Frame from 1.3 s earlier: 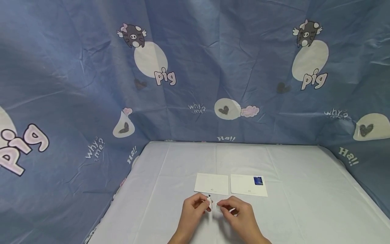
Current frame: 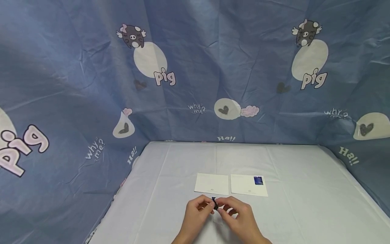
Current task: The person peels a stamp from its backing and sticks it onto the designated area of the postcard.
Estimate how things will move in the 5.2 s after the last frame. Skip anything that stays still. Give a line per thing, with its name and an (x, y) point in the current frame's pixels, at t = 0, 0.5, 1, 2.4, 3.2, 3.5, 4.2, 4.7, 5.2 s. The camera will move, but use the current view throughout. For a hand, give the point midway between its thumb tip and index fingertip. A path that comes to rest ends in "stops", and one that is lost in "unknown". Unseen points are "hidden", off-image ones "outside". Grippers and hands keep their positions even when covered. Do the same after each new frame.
blue postage stamp: (215, 203) (217, 203) (217, 203) (219, 198) (221, 184) (222, 179) (223, 175) (222, 177) (222, 179)
left hand: (211, 204) (212, 204) (212, 202) (207, 195) (199, 178) (195, 175) (197, 178) (196, 182) (197, 183)
right hand: (212, 206) (214, 203) (214, 202) (216, 198) (218, 184) (219, 178) (220, 174) (219, 175) (220, 178)

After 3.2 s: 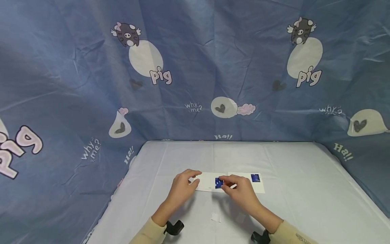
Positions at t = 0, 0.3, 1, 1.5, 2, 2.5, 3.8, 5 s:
blue postage stamp: (219, 182) (219, 177) (221, 173) (220, 175) (220, 177) stops
right hand: (216, 182) (216, 177) (217, 172) (216, 173) (217, 176) (217, 177) (215, 183) (216, 188)

